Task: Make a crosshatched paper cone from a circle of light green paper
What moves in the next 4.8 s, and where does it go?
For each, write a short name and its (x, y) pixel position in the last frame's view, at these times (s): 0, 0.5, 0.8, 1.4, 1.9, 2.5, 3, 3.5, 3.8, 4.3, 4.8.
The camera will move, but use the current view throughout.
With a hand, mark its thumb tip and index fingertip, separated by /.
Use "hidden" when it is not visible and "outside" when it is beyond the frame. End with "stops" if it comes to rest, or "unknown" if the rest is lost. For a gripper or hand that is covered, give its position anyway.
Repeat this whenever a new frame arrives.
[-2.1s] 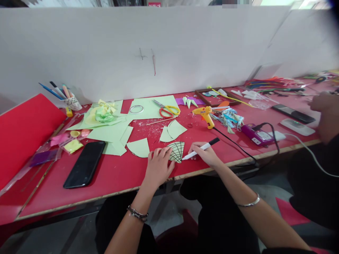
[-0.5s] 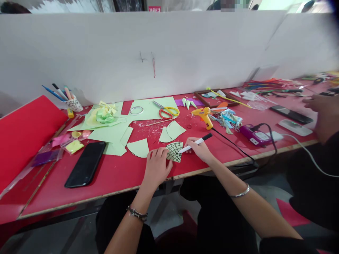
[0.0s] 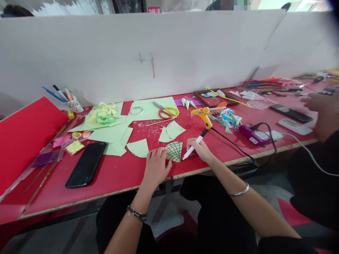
crosshatched light green paper piece: (175, 151) (175, 151) (175, 151) (175, 151) (175, 151) (171, 151) (161, 143) (162, 138) (164, 141) (162, 148) (162, 157)
left hand: (170, 160)/(170, 151) (169, 160)/(170, 152) (169, 160)/(170, 152) (169, 160)/(169, 152) (167, 159)/(169, 152) (163, 156)/(158, 151) (152, 147)/(151, 147) (157, 139)/(155, 140) (166, 143)/(164, 143) (156, 146)/(155, 143) (158, 153)/(160, 148)
right hand: (188, 142)/(189, 150) (188, 142)/(189, 149) (189, 140)/(190, 147) (187, 142)/(188, 150) (187, 142)/(187, 151) (192, 136)/(189, 133) (198, 140)/(191, 134) (160, 150)/(164, 132) (168, 144)/(164, 141) (169, 145)/(167, 148) (162, 149)/(163, 151)

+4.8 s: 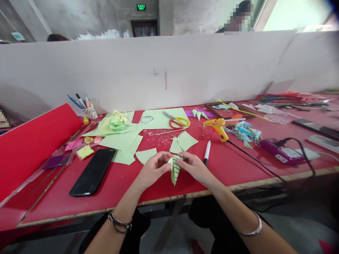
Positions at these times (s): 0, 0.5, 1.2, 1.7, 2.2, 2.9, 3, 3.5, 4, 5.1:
crosshatched light green paper piece: (175, 169) (173, 174) (164, 163) (174, 170) (178, 175) (171, 174) (172, 174) (174, 174) (173, 174) (176, 156)
left hand: (172, 164)/(174, 158) (172, 169)/(169, 171) (162, 156)/(158, 144) (169, 175)/(175, 151) (172, 173)/(169, 173) (167, 157)/(167, 156) (168, 157)/(167, 156) (169, 157)/(168, 156) (168, 157)/(166, 156) (177, 165)/(175, 150)
right hand: (176, 160)/(175, 162) (177, 161)/(176, 164) (178, 165)/(177, 166) (177, 156)/(179, 163) (174, 159)/(176, 165) (171, 162)/(174, 167) (172, 161)/(175, 166) (173, 158)/(177, 166) (172, 159)/(175, 167) (183, 152)/(184, 161)

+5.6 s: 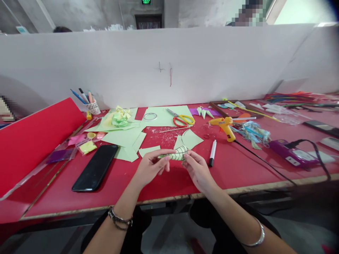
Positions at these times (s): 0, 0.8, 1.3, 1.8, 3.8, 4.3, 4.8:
crosshatched light green paper piece: (176, 154) (173, 156) (171, 151) (180, 156) hidden hidden (168, 145)
left hand: (171, 157)/(177, 152) (166, 159)/(170, 152) (164, 152)/(167, 160) (173, 158)/(171, 157) unknown
right hand: (184, 155)/(186, 160) (180, 154)/(183, 162) (182, 157)/(184, 162) (188, 150)/(187, 156) (214, 134)/(215, 139) (215, 138)/(216, 137) (209, 134)/(215, 135)

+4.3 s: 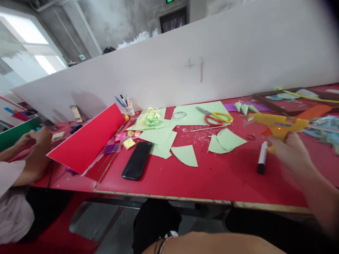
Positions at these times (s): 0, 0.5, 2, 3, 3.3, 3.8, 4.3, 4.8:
yellow hot glue gun: (281, 127) (282, 124) (238, 142) (240, 141) (238, 141) (236, 142) (237, 141) (241, 139)
right hand: (266, 138)/(268, 137) (259, 133)/(268, 134) (231, 151)/(239, 152) (230, 150)/(245, 153) (225, 153)/(244, 154) (228, 152)/(243, 154) (234, 151)/(245, 154) (239, 150)/(248, 152)

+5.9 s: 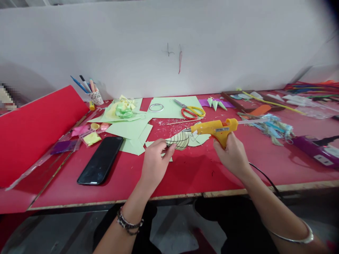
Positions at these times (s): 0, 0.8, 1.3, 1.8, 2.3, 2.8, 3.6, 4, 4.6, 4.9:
crosshatched light green paper piece: (179, 140) (181, 140) (182, 140) (181, 137) (195, 142) (195, 147) (200, 170) (196, 168) (191, 166) (191, 162)
yellow hot glue gun: (218, 130) (225, 125) (246, 124) (248, 126) stops
left hand: (175, 145)/(163, 158) (176, 145)/(163, 159) (175, 145)/(163, 158) (175, 144)/(162, 158) (185, 150)/(188, 147) (186, 154)/(190, 141) (187, 156)/(186, 145) (186, 152)/(186, 156) (187, 151)/(187, 154) (187, 151)/(187, 153)
right hand: (215, 142)/(220, 141) (219, 137)/(226, 136) (244, 132)/(250, 133) (249, 132)/(251, 137) (201, 141)/(197, 141) (208, 142)/(203, 145) (199, 152)/(202, 160) (196, 154)/(201, 162) (192, 156)/(198, 161) (194, 153)/(202, 160)

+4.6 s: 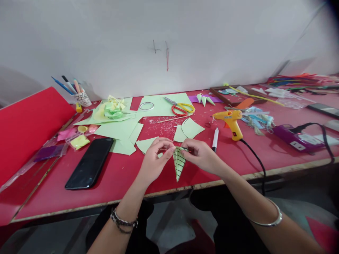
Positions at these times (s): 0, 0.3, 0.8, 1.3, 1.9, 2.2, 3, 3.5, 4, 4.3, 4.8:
crosshatched light green paper piece: (179, 162) (179, 158) (177, 156) (176, 158) (178, 157) (179, 158) (187, 158) (182, 154) (174, 157) (176, 159) (178, 159)
left hand: (175, 148)/(175, 150) (175, 148)/(175, 150) (171, 144)/(171, 146) (168, 141)/(168, 144) (176, 147)/(175, 144) (175, 147)/(173, 148) (172, 145)/(171, 147) (168, 143)/(167, 144) (166, 140)/(165, 143) (169, 142)/(168, 142) (171, 143)/(172, 143)
right hand: (181, 151)/(186, 156) (182, 149)/(190, 155) (178, 147)/(184, 147) (178, 149)/(183, 147) (179, 148)/(184, 147) (179, 146)/(185, 147) (191, 141)/(189, 145) (188, 147)/(182, 144) (186, 157)/(184, 156) (183, 159)/(182, 159) (179, 162)/(184, 163)

